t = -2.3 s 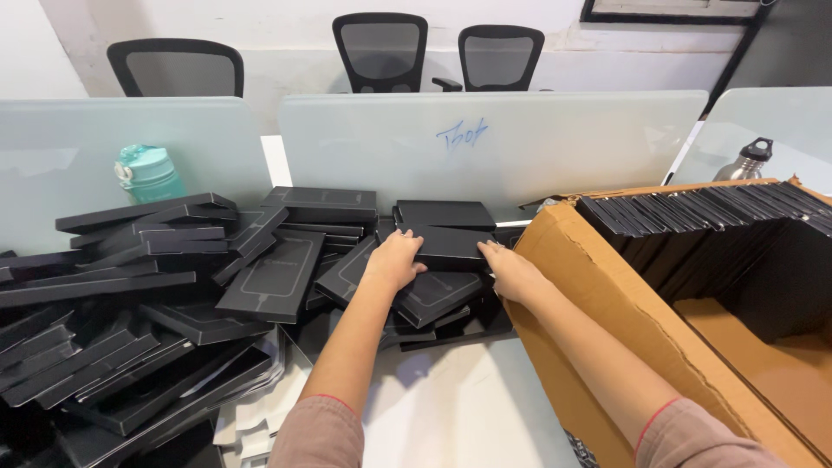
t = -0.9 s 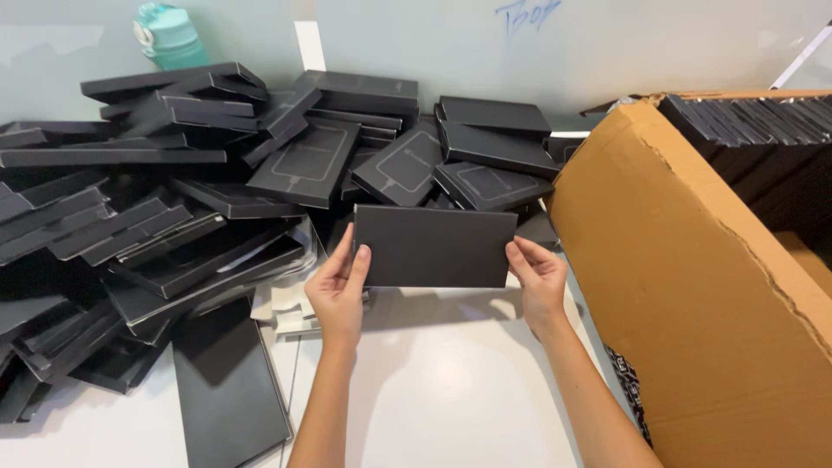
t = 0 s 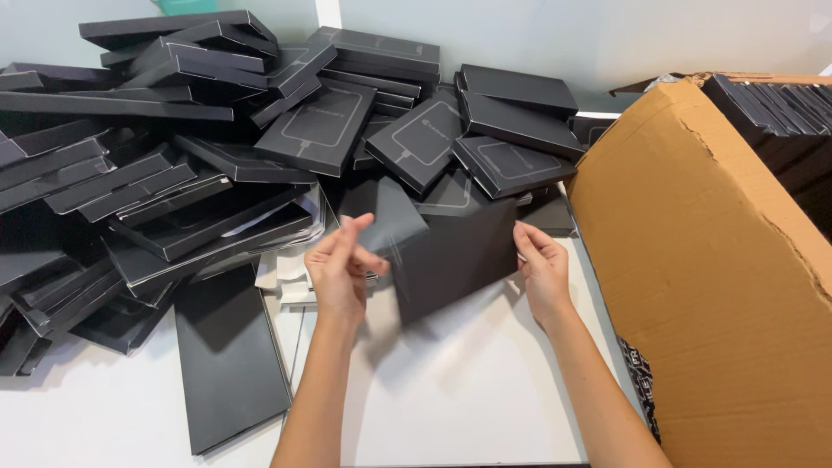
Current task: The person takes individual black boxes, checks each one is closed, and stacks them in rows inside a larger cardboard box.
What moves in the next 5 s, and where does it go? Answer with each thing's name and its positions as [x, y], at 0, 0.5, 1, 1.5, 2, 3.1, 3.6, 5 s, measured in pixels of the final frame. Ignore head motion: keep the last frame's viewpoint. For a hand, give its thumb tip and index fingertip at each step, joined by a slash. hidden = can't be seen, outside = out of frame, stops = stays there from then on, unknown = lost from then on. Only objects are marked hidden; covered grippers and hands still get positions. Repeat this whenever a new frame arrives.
black flat phone-print box: [455, 261] [464, 251] [452, 224] [435, 230] [441, 220] [439, 229] [438, 232] [465, 267]
left hand: [361, 227]/[369, 213] [369, 233]/[392, 221] [380, 231]/[369, 209] [345, 224]/[341, 208] [350, 228]/[362, 214] [363, 229]/[368, 220] [346, 228]/[366, 260] [493, 279]/[442, 248]
right hand: [520, 230]/[506, 225] [542, 220]/[535, 207] [535, 221]/[524, 228] [502, 238]/[494, 229] [508, 232]/[501, 225] [507, 233]/[500, 226] [502, 235]/[500, 220] [519, 274]/[503, 266]

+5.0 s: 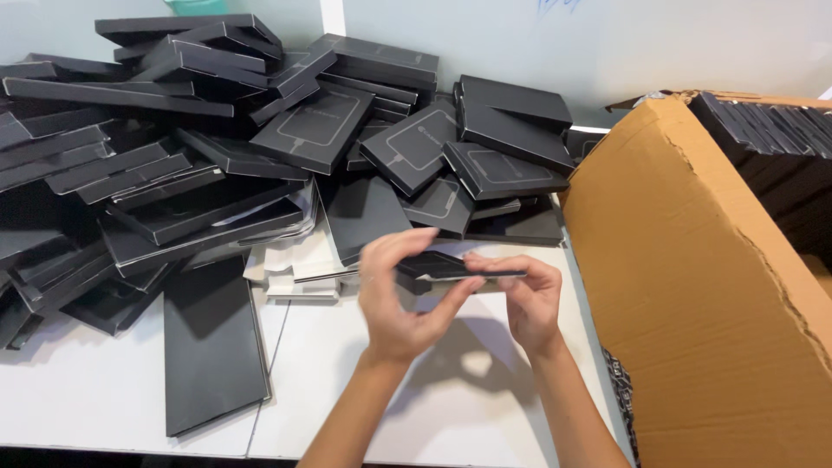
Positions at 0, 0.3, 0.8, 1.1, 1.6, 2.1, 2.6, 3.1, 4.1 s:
black flat phone-print box: [449, 268] [428, 285] [397, 294] [387, 298] [399, 300] [401, 297] [395, 302] [403, 299] [446, 224]
left hand: [471, 279]/[422, 246] [431, 311]/[406, 315] [405, 326]/[393, 315] [419, 343]/[380, 329] [414, 328]/[374, 301] [400, 332]/[347, 293] [375, 322]/[349, 299] [385, 322]/[352, 311] [436, 177]/[416, 203]
right hand: [505, 279]/[490, 271] [484, 302]/[473, 298] [437, 317]/[427, 303] [431, 317]/[419, 299] [438, 327]/[429, 298] [459, 316]/[435, 293] [458, 322]/[429, 303] [465, 314]/[437, 301] [480, 189]/[475, 167]

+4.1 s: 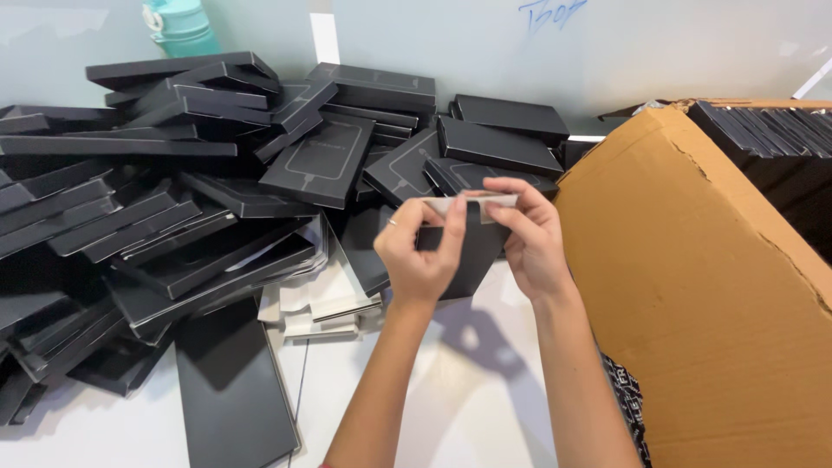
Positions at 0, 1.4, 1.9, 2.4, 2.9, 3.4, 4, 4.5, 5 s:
black flat phone-print box: [465, 244] [465, 223] [467, 223] [464, 225] [464, 228] [464, 226] [465, 231] [464, 235] [460, 250]
left hand: [455, 199]/[436, 226] [445, 194]/[438, 196] [444, 195]/[438, 204] [445, 209]/[426, 186] [431, 206]/[432, 189] [433, 204]/[434, 196] [442, 207]/[432, 200] [442, 212]/[424, 193] [432, 218]/[416, 198]
right hand: [496, 206]/[488, 184] [477, 214]/[472, 197] [509, 172]/[503, 151] [505, 196]/[499, 179] [502, 197]/[496, 181] [511, 197]/[494, 185] [489, 231]/[506, 201] [495, 230]/[504, 211] [486, 236]/[507, 218]

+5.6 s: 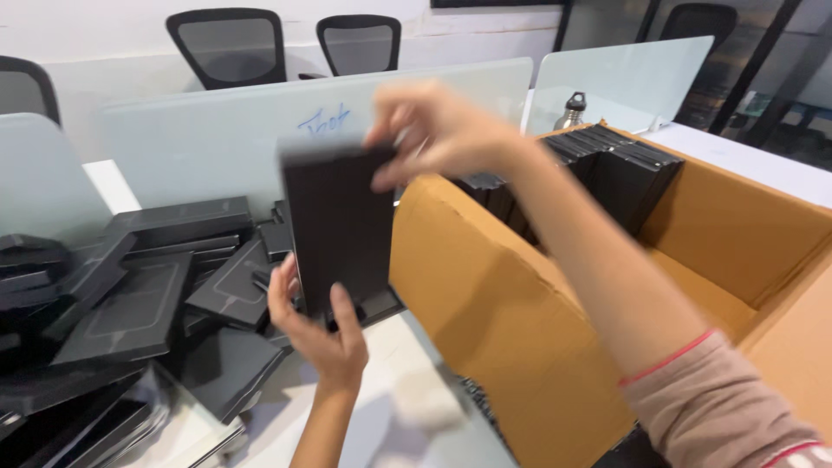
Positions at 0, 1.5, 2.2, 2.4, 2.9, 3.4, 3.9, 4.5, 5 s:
black flat phone-print box: [342, 231] [610, 185] stops
left hand: [339, 288]/[275, 270] [525, 237]/[504, 174] [527, 236]/[504, 174] [526, 235]/[505, 174] [527, 234]/[504, 174] [526, 234]/[503, 178] [525, 235]/[502, 181] stops
right hand: [384, 185]/[387, 137] [625, 169]/[642, 156] [620, 172]/[626, 147] [622, 176]/[623, 150] [613, 177]/[623, 146] [612, 168]/[610, 144] [619, 165]/[614, 143] [624, 155]/[626, 149] [612, 175]/[645, 156]

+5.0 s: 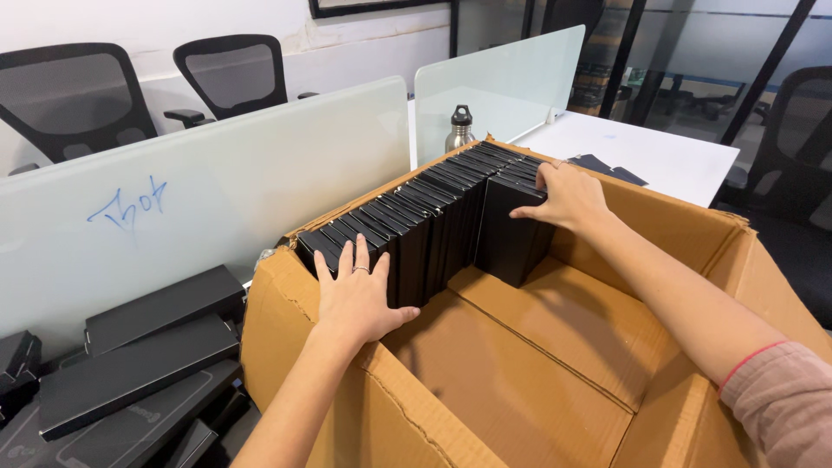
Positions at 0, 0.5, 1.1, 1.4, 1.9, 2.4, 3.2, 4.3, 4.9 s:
black flat phone-print box: [512, 231] [511, 234] [524, 264] [524, 264] [524, 264] [524, 264] [524, 264] hidden hidden
black flat phone-print box: [139, 372] [139, 372] [139, 372] [139, 372] [170, 353] [133, 401] outside outside outside
black flat phone-print box: [152, 415] [152, 415] [152, 415] [152, 415] [152, 415] [152, 415] [149, 421] [106, 441] [106, 441]
left hand: [415, 315]/[380, 251] [407, 267]/[378, 229] [185, 330]/[175, 273] [42, 432]/[53, 354] outside/[3, 428] outside/[1, 432] outside outside outside
right hand: [513, 217]/[546, 190] [495, 217]/[522, 190] [300, 307]/[244, 269] [166, 405]/[121, 367] [135, 403]/[146, 353] [118, 436]/[123, 426] outside/[120, 436] outside outside

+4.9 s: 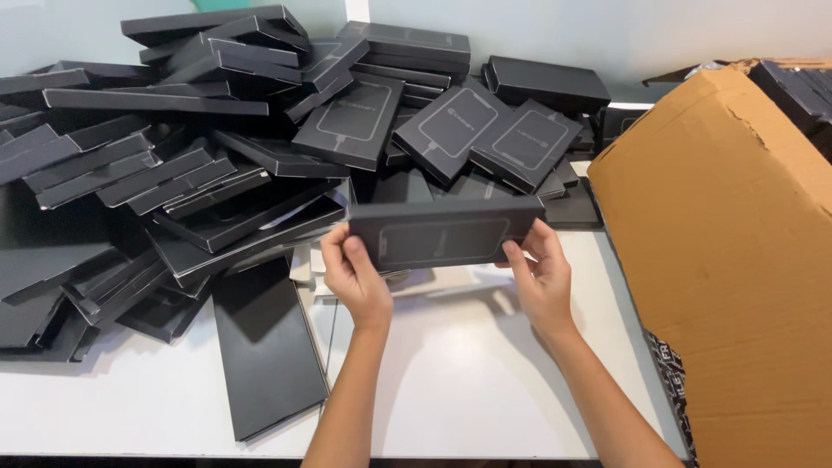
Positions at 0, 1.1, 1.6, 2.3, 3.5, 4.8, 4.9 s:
black flat phone-print box: [445, 234] [479, 250] [536, 270] [528, 263] [515, 265] [470, 304] [461, 299]
left hand: [350, 234]/[356, 223] [460, 262]/[455, 238] [515, 291]/[508, 260] [497, 278]/[494, 250] [494, 277]/[474, 258] [481, 287]/[456, 258] [478, 281]/[453, 257]
right hand: [508, 245]/[518, 217] [487, 273]/[533, 253] [560, 281]/[560, 257] [551, 279]/[546, 256] [516, 277]/[527, 269] [502, 305]/[489, 278] [505, 302]/[493, 281]

